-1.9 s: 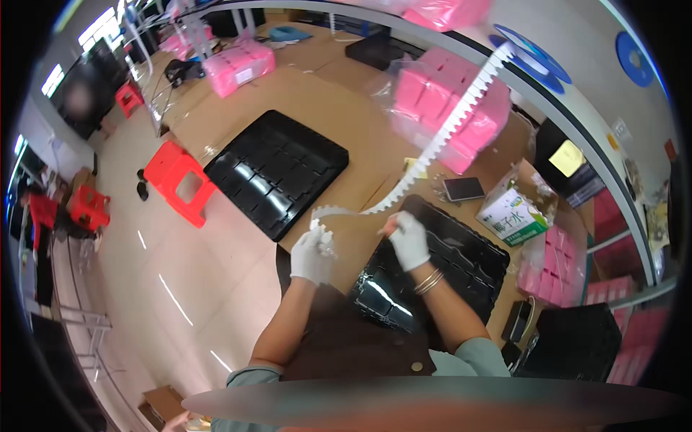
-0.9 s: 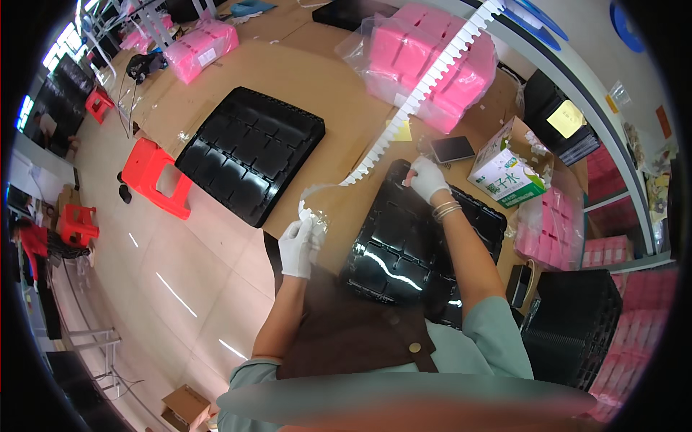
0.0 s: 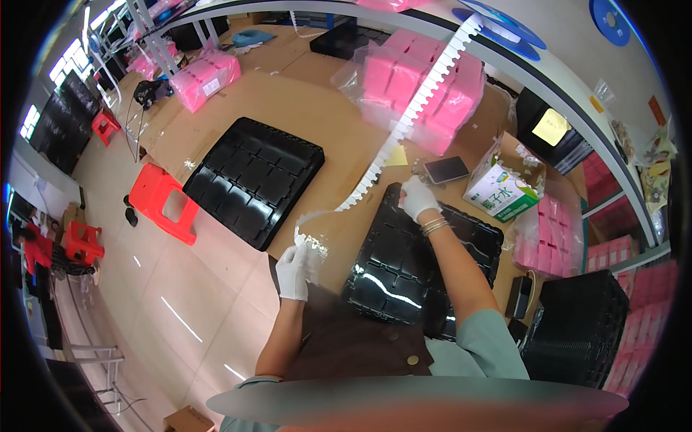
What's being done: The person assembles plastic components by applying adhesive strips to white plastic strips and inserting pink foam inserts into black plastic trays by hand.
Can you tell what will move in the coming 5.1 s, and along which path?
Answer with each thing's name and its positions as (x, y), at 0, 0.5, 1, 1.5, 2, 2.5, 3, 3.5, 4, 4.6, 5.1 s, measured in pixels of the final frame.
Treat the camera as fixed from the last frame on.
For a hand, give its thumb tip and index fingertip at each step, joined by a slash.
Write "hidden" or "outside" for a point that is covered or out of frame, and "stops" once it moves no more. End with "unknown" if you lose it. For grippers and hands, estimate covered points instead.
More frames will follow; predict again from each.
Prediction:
long white adhesive tab strip: (402, 126) (401, 131) (402, 130) (403, 131) (395, 141) (398, 135) (399, 135) (396, 138) (397, 138) (398, 136) (395, 145)
left hand: (301, 243)/(309, 247) (300, 248)/(307, 251) (303, 246)/(310, 250) (302, 249)/(308, 253) (302, 250)/(310, 253) (304, 253)/(311, 255) (307, 251)/(314, 255) (306, 251)/(313, 255) (305, 253)/(313, 256) (309, 251)/(318, 250) (331, 255)/(337, 258)
right hand: (405, 202)/(406, 198) (410, 209)/(405, 198) (411, 218)/(402, 210) (411, 215)/(405, 209) (411, 215)/(405, 208) (414, 214)/(403, 206) (412, 214)/(403, 206) (414, 206)/(409, 199) (407, 203)/(410, 202) (520, 170)/(519, 157) (344, 267)/(345, 264)

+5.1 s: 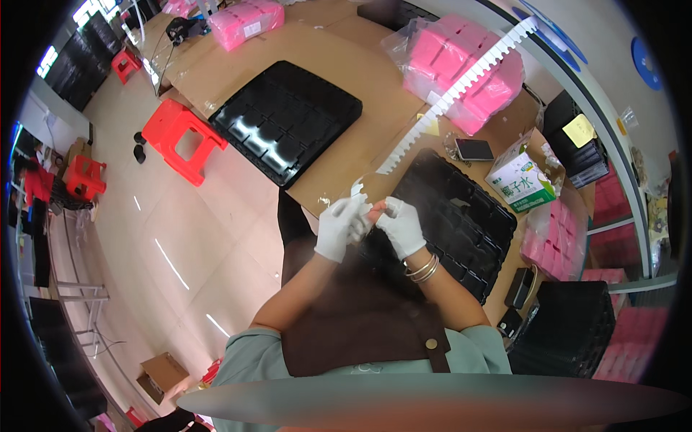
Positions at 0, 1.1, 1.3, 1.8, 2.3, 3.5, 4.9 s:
long white adhesive tab strip: (441, 107) (424, 124) (419, 125) (422, 122) (434, 115) (452, 103) (451, 109)
left hand: (359, 201)/(363, 205) (343, 195)/(350, 196) (345, 197)/(351, 201) (357, 198)/(361, 203) (367, 201)/(369, 209) (373, 189)/(374, 191) (382, 190)/(383, 196)
right hand: (369, 215)/(371, 212) (383, 242)/(388, 242) (388, 243)/(391, 244) (394, 238)/(395, 237) (376, 225)/(378, 224) (500, 220)/(501, 219) (545, 158)/(548, 154)

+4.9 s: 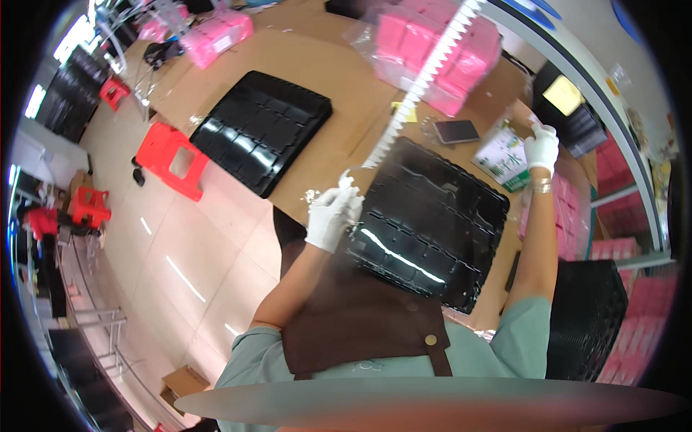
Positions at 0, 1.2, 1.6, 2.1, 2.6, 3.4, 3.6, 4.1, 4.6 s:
long white adhesive tab strip: (414, 94) (385, 130) (398, 136) (395, 135) (400, 131) (405, 132) (407, 132) (399, 137) (431, 105)
small white adhesive tab: hidden (465, 289) (457, 295) (457, 295) (457, 296) (458, 301) (456, 296) (467, 295) hidden
left hand: (351, 189)/(354, 194) (340, 196)/(346, 200) (346, 200)/(351, 204) (332, 197)/(338, 197) (331, 198)/(337, 198) (328, 199)/(333, 199) (327, 200)/(331, 200) (326, 200)/(329, 204) (309, 209)/(303, 198)
right hand: (532, 131)/(534, 126) (475, 278)/(476, 275) (466, 290)/(466, 288) (462, 292)/(465, 292) (465, 292)/(467, 291) (463, 301)/(463, 300) (463, 292)/(465, 291) (473, 290)/(476, 290) (554, 147)/(553, 143)

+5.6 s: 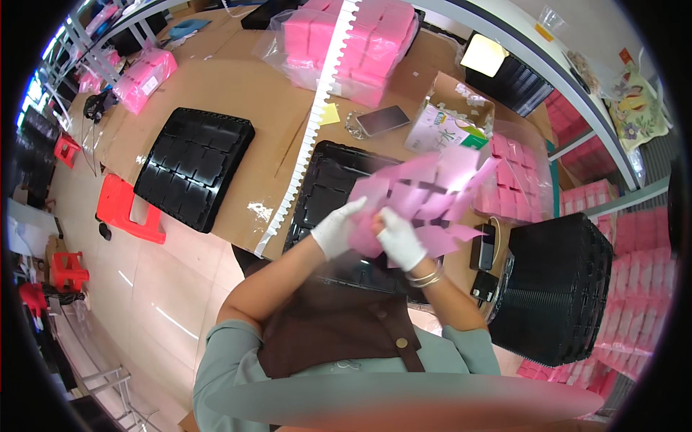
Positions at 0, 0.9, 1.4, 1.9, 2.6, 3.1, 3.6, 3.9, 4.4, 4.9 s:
pink foam insert sheet: (419, 201) (380, 221) (375, 220) stops
left hand: (361, 202)/(382, 213) (326, 224)/(309, 189) (310, 220)/(300, 186) (301, 186)/(289, 167) (348, 193)/(342, 166) (342, 189)/(340, 166) (342, 190)/(334, 165) (308, 263)/(323, 250) (294, 273)/(301, 264) (308, 255)/(286, 226)
right hand: (376, 227)/(379, 225) (433, 252)/(439, 246) (423, 260)/(428, 259) (432, 252)/(449, 247) (391, 209)/(414, 184) (406, 218)/(433, 192) (413, 217)/(433, 192) (413, 289)/(414, 264) (421, 300)/(422, 287) (421, 279)/(441, 269)

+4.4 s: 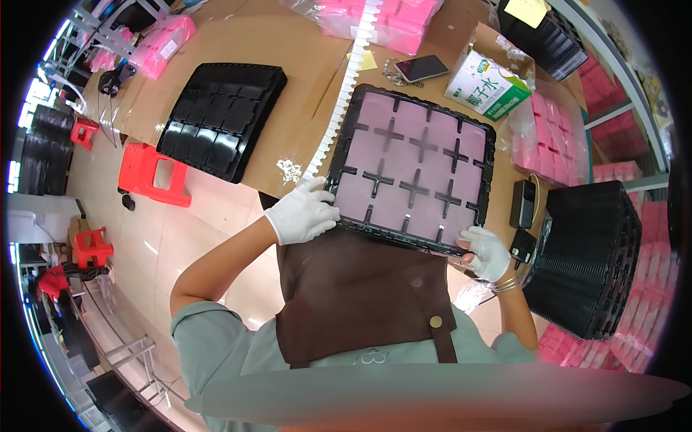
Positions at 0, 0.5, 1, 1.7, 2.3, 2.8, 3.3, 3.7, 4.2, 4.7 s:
long white adhesive tab strip: (349, 81) (349, 81) (349, 57) (349, 24) (316, 33) (321, 28) (327, 22) (330, 27) (331, 37) (307, 55)
black plastic tray: (414, 170) (413, 167) (275, 71) (216, 112) (218, 118) stops
pink foam insert sheet: (414, 167) (413, 167) (272, 72) hidden hidden hidden hidden hidden hidden hidden
small white adhesive tab: hidden hidden hidden hidden hidden (315, 158) (366, 111) (362, 111) (369, 105) (369, 105)
small white adhesive tab: hidden hidden hidden hidden hidden hidden hidden hidden (326, 163) (345, 207)
left hand: (330, 222)/(338, 212) (344, 204)/(321, 173) (178, 202)/(179, 190) (248, 153)/(247, 144) (305, 146)/(307, 144) (303, 136)/(305, 145) (288, 139)/(292, 145) (301, 143)/(304, 144) (314, 147)/(321, 150) (297, 157)/(304, 161)
right hand: (463, 255)/(464, 242) (461, 234)/(481, 224) (460, 192)/(483, 159) (332, 92)/(338, 95) (330, 88)/(325, 79) (321, 160)/(322, 159) (371, 110)/(370, 107) (364, 113)/(368, 97) (336, 167)/(337, 166) (353, 205)/(353, 196)

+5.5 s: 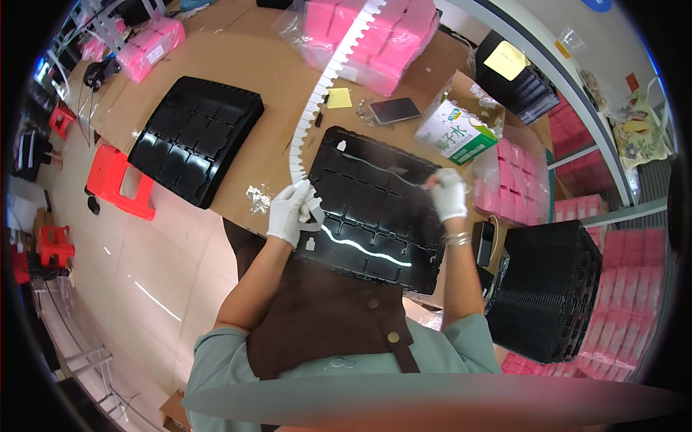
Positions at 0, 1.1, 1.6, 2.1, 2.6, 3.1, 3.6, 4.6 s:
long white adhesive tab strip: (327, 80) (325, 99) (313, 102) (306, 105) (299, 106) (295, 100) (293, 85) (311, 80)
small white adhesive tab: (426, 187) (441, 181) (441, 181) (441, 181) (441, 181) (441, 181) (442, 183) hidden
small white adhesive tab: hidden (346, 220) (419, 273) (419, 276) (418, 274) (436, 242) hidden hidden
left hand: (308, 184)/(311, 188) (323, 194)/(329, 198) (309, 189)/(314, 192) (300, 190)/(305, 194) (292, 192)/(298, 196) (286, 190)/(290, 193) (266, 194)/(271, 193) (274, 196)/(276, 192)
right hand: (430, 188)/(430, 187) (351, 221)/(354, 219) (427, 270)/(426, 269) (425, 274)/(428, 271) (426, 273)/(429, 270) (440, 239)/(441, 237) (449, 181)/(447, 181) (355, 148)/(352, 146)

